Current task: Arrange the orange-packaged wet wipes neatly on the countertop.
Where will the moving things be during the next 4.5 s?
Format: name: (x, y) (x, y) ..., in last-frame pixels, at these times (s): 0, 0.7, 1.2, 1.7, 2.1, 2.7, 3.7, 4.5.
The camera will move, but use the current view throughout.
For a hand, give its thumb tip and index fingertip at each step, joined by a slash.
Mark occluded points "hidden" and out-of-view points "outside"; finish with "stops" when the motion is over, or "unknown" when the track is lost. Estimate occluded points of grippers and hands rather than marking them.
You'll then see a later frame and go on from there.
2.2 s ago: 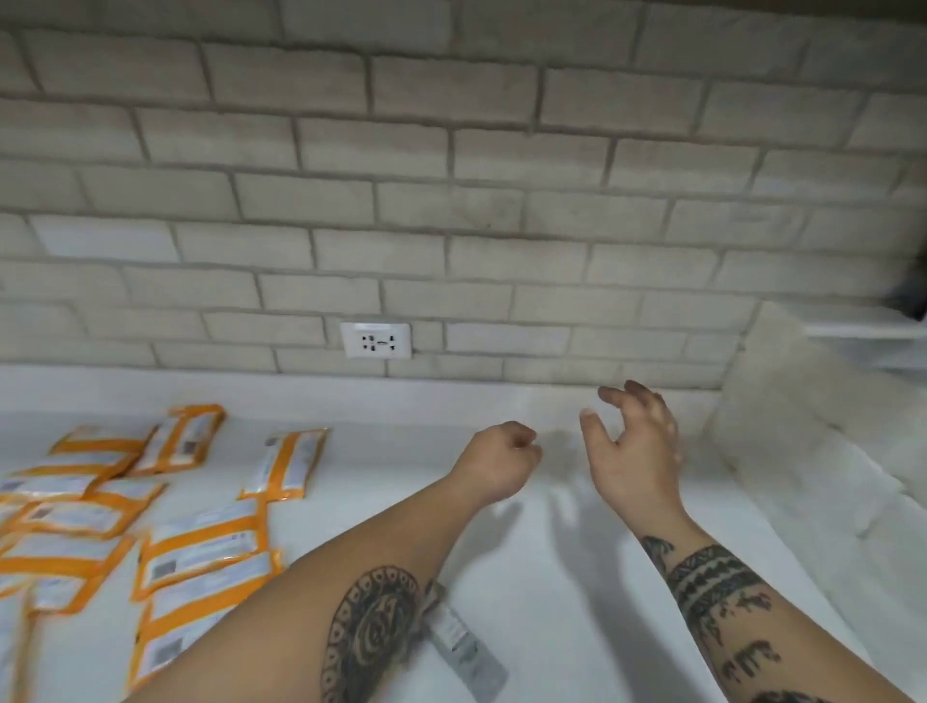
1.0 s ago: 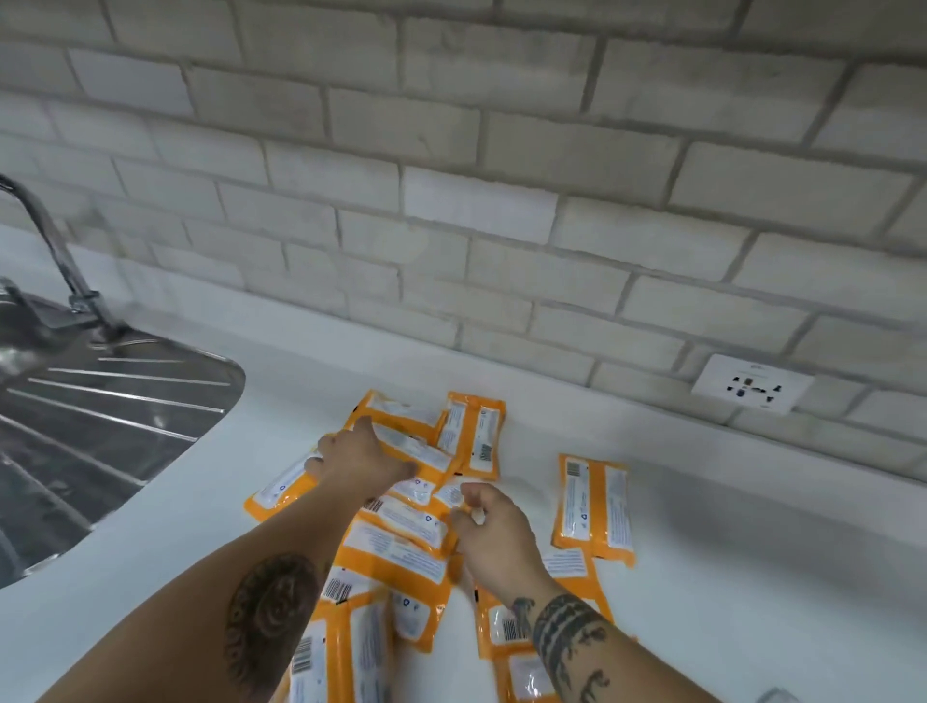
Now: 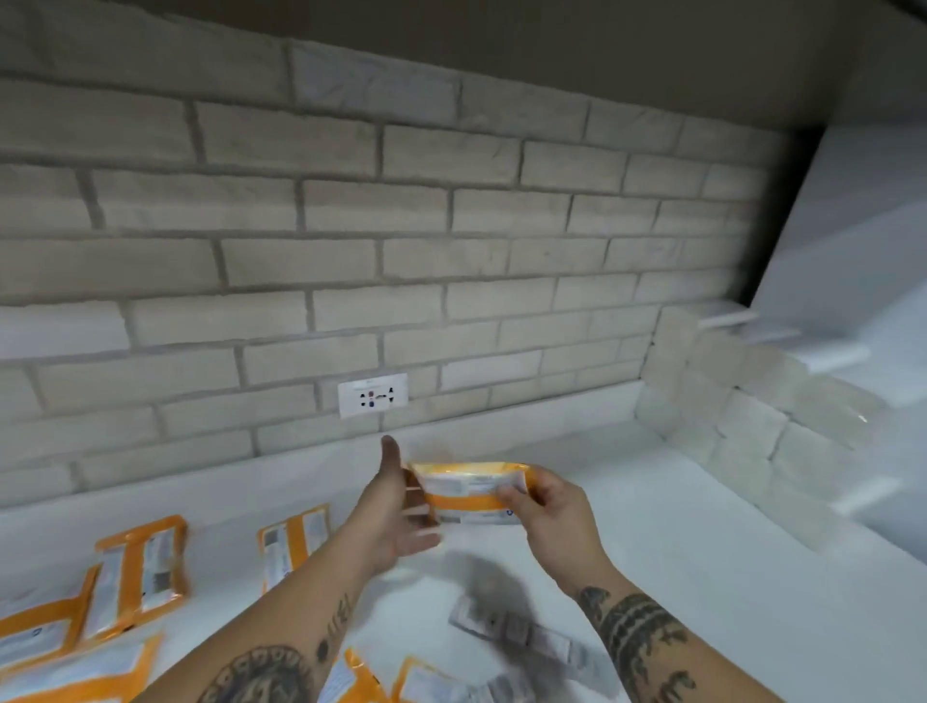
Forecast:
orange wet wipes pack: (471, 493) (569, 536) (584, 498) (551, 456) (551, 450) (563, 448) stops
orange wet wipes pack: (294, 544) (294, 544) (294, 544) (294, 544) (294, 544) (294, 544) (305, 545) (413, 499)
left hand: (394, 435)/(437, 486) (557, 537)/(540, 509) (590, 531)/(582, 518) (571, 473)/(546, 468) (567, 464)/(544, 454) (572, 460)/(552, 441) (323, 574)/(288, 558) (362, 478)/(376, 485)
right hand: (503, 492)/(495, 480) (612, 549)/(590, 534) (611, 517)/(605, 484) (575, 480)/(567, 445) (580, 476)/(563, 442) (592, 470)/(579, 433) (383, 605)/(351, 583) (417, 473)/(445, 451)

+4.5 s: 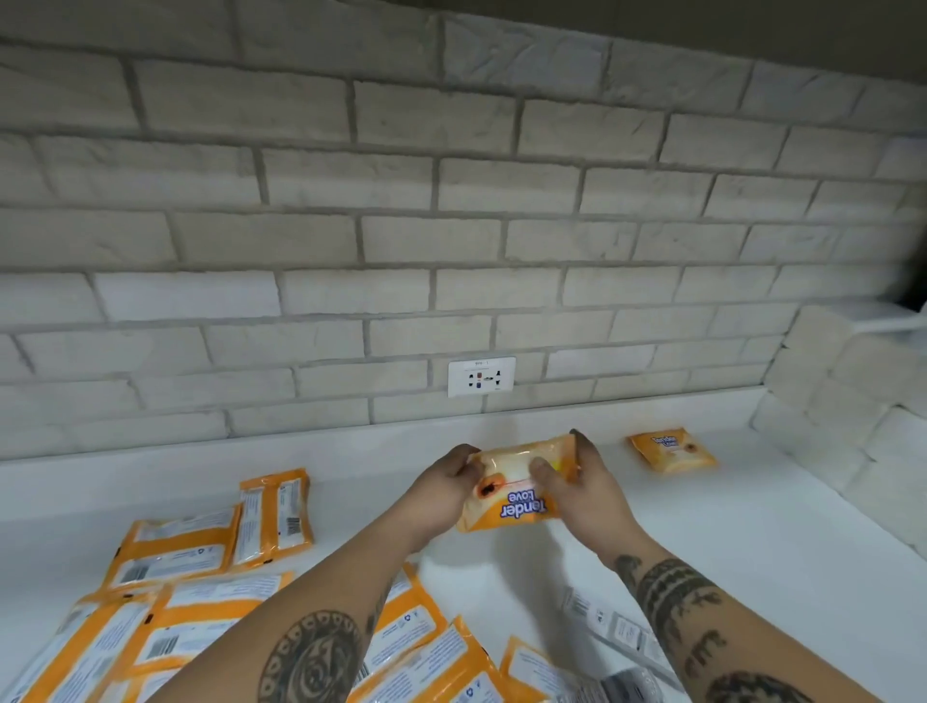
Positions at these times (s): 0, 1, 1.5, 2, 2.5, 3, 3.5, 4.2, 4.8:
orange wet wipes pack: (519, 484) (601, 526) (710, 513) (728, 510) (722, 514) (700, 493) (696, 490) (712, 488) (712, 488)
left hand: (478, 458)/(491, 467) (559, 421)/(560, 473) (694, 411)/(703, 442) (734, 491)/(727, 480) (730, 499)/(720, 494) (718, 505)/(709, 487) (701, 504)/(690, 489) (415, 606)/(407, 571) (381, 653)/(373, 591)
right hand: (535, 460)/(559, 441) (647, 530)/(671, 524) (746, 490)/(738, 488) (777, 485)/(767, 496) (757, 502)/(755, 481) (728, 497)/(709, 476) (725, 498)/(702, 481) (501, 572)/(479, 555) (420, 588)/(417, 566)

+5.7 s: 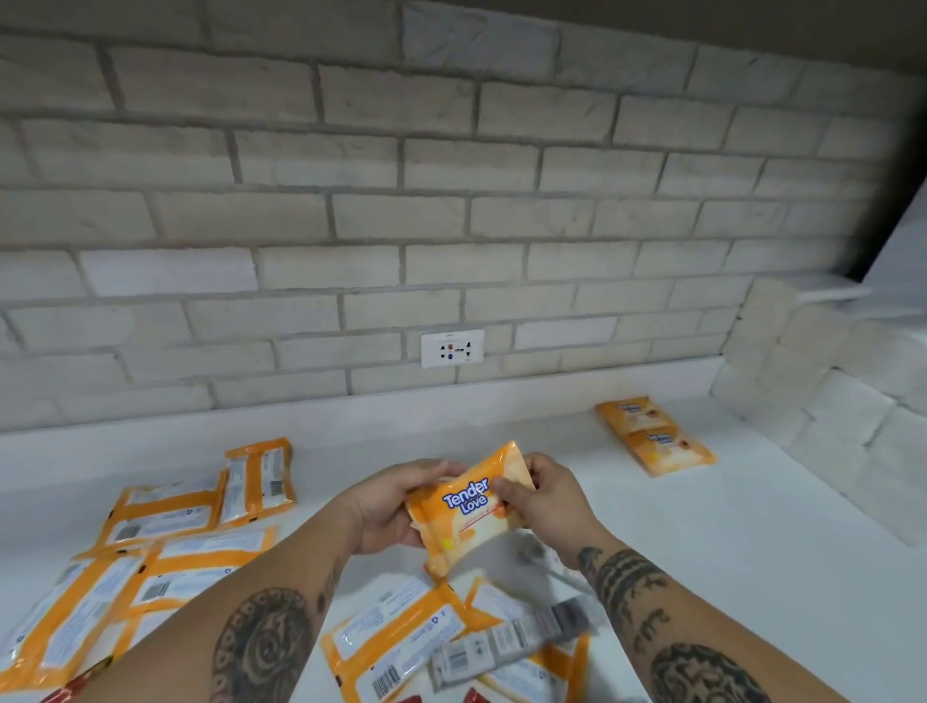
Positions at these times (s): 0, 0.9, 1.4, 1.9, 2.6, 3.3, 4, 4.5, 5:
orange wet wipes pack: (471, 507) (674, 492) (718, 510) (703, 488) (701, 487) stops
orange wet wipes pack: (61, 616) (61, 616) (61, 616) (61, 616) (61, 616) (61, 616) (86, 591) (57, 552) (239, 494)
left hand: (451, 467)/(470, 479) (650, 486)/(638, 456) (705, 519)/(689, 487) (708, 498)/(699, 482) (702, 504)/(684, 484) (397, 515)/(392, 505) (107, 616)/(67, 598) (55, 564)/(54, 567) (212, 496)/(254, 491)
right hand: (492, 482)/(504, 483) (703, 470)/(702, 470) (733, 511)/(732, 499) (720, 492)/(701, 478) (713, 492)/(702, 476) (487, 502)/(472, 494) (165, 582)/(161, 563) (125, 531)/(154, 482) (268, 459)/(279, 464)

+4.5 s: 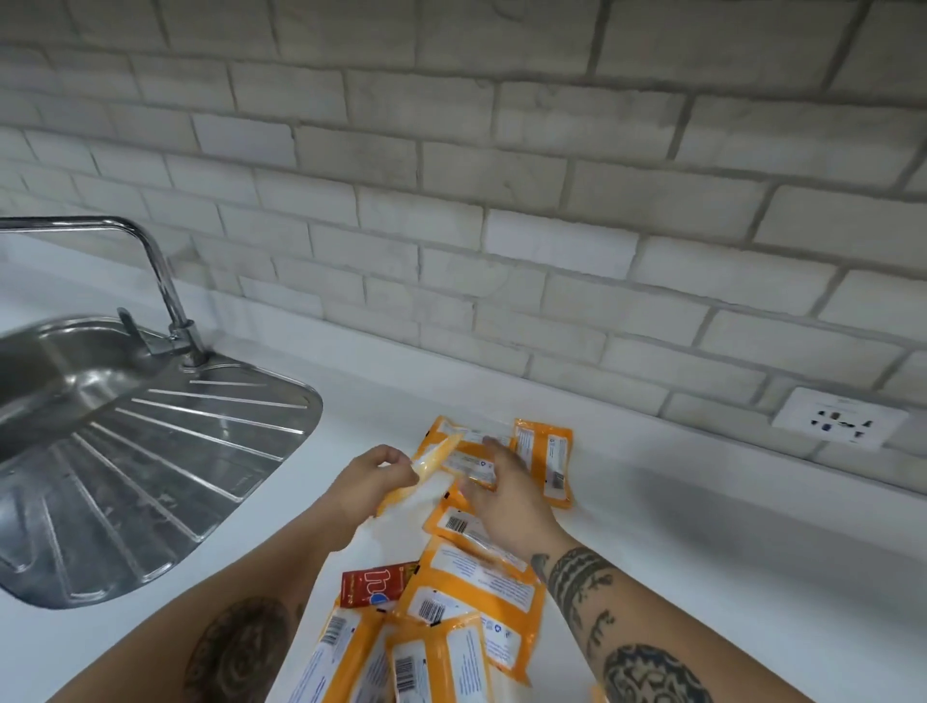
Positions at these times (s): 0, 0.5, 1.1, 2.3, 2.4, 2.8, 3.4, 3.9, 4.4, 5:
orange wet wipes pack: (420, 468) (592, 510) outside outside outside outside outside outside stops
orange wet wipes pack: (466, 525) (466, 525) (466, 525) (466, 525) (466, 525) (466, 525) (466, 525) (466, 525) (466, 525) (501, 525)
left hand: (417, 477)/(409, 474) (575, 503)/(582, 499) outside outside outside outside outside (899, 580)/(895, 562) (511, 518)/(514, 502) (474, 522)/(454, 484)
right hand: (460, 472)/(482, 434) (606, 474)/(615, 485) outside outside outside outside outside outside (654, 565)/(634, 549) (525, 535)/(533, 546)

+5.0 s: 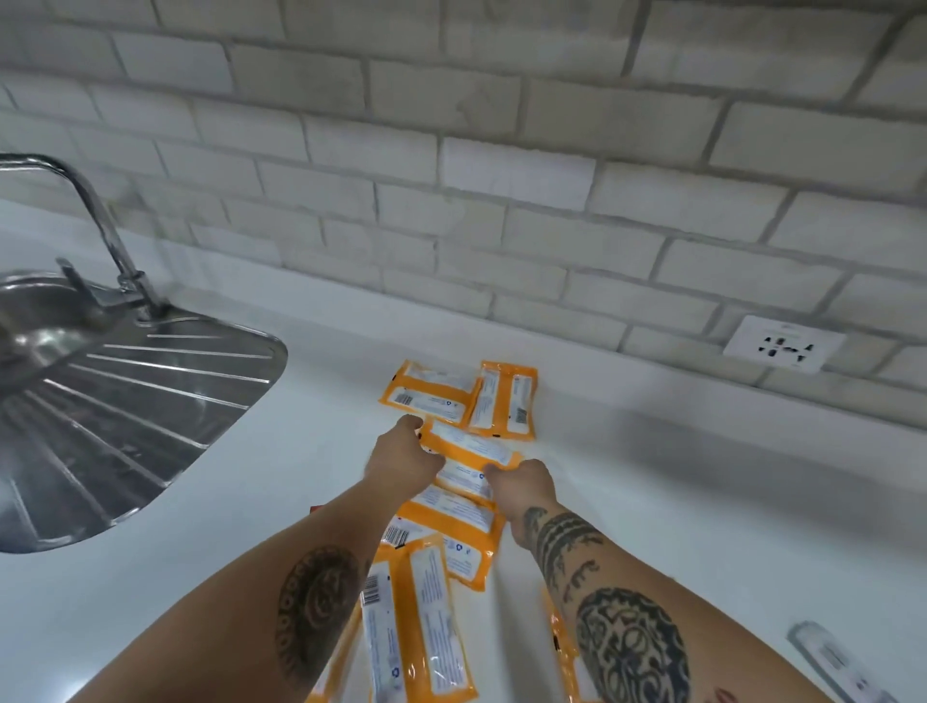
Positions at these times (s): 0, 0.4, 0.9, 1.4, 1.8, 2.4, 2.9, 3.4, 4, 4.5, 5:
orange wet wipes pack: (466, 459) (516, 416) (688, 445) (900, 548) outside outside outside outside outside stops
orange wet wipes pack: (413, 623) (413, 623) (413, 623) (413, 623) (413, 623) (413, 623) (413, 623) (413, 623) (413, 623) (407, 644) (449, 660)
left hand: (438, 456)/(419, 422) (503, 407)/(491, 369) (649, 414)/(649, 420) (869, 495)/(867, 499) outside outside outside outside (618, 586)/(609, 570) (427, 588)/(402, 539) (440, 550)/(422, 568)
right hand: (487, 465)/(495, 475) (563, 423)/(557, 422) (798, 430)/(771, 493) outside outside outside outside outside (740, 621)/(714, 590) (402, 652)/(448, 611) (466, 620)/(490, 627)

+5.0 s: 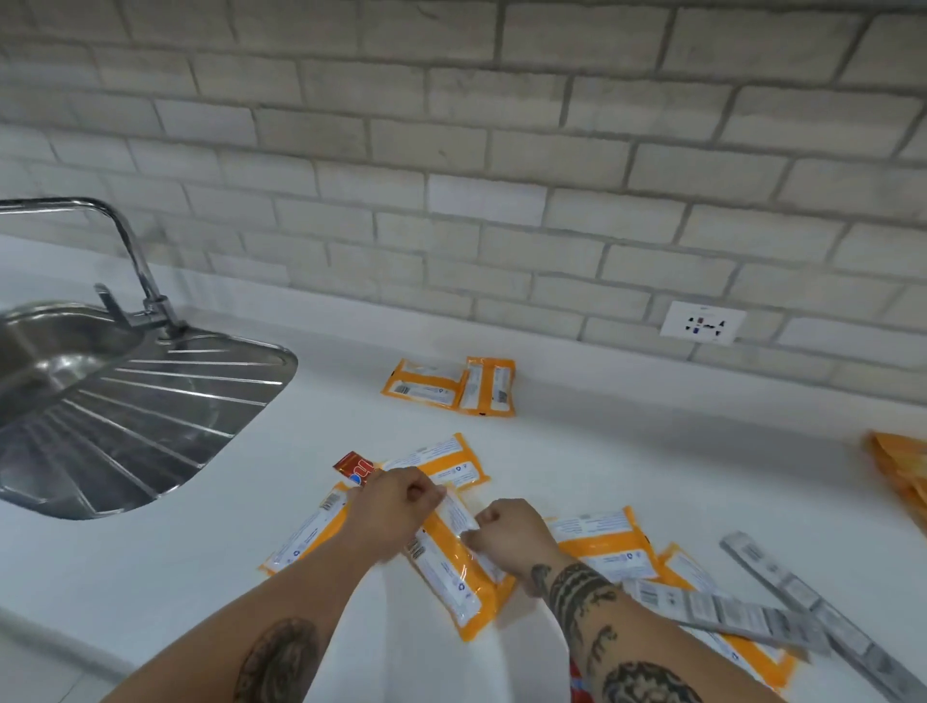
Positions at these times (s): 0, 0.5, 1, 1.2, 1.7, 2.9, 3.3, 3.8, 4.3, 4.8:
orange wet wipes pack: (455, 565) (595, 466) (825, 506) (905, 500) outside outside outside hidden hidden hidden
orange wet wipes pack: (307, 532) (307, 532) (307, 532) (307, 532) (307, 532) (307, 532) (307, 532) (307, 532) (338, 534) (374, 481)
left hand: (443, 487)/(429, 504) (594, 446)/(596, 467) (783, 487)/(778, 457) (859, 513)/(852, 496) outside outside (818, 480)/(820, 468) (463, 446)/(464, 430) (352, 568)/(316, 508) (384, 504)/(380, 467)
right hand: (466, 538)/(486, 536) (614, 501)/(611, 485) (827, 519)/(835, 523) (894, 518)/(908, 523) outside outside outside (551, 476)/(538, 452) (377, 521)/(370, 499) (398, 451)/(401, 452)

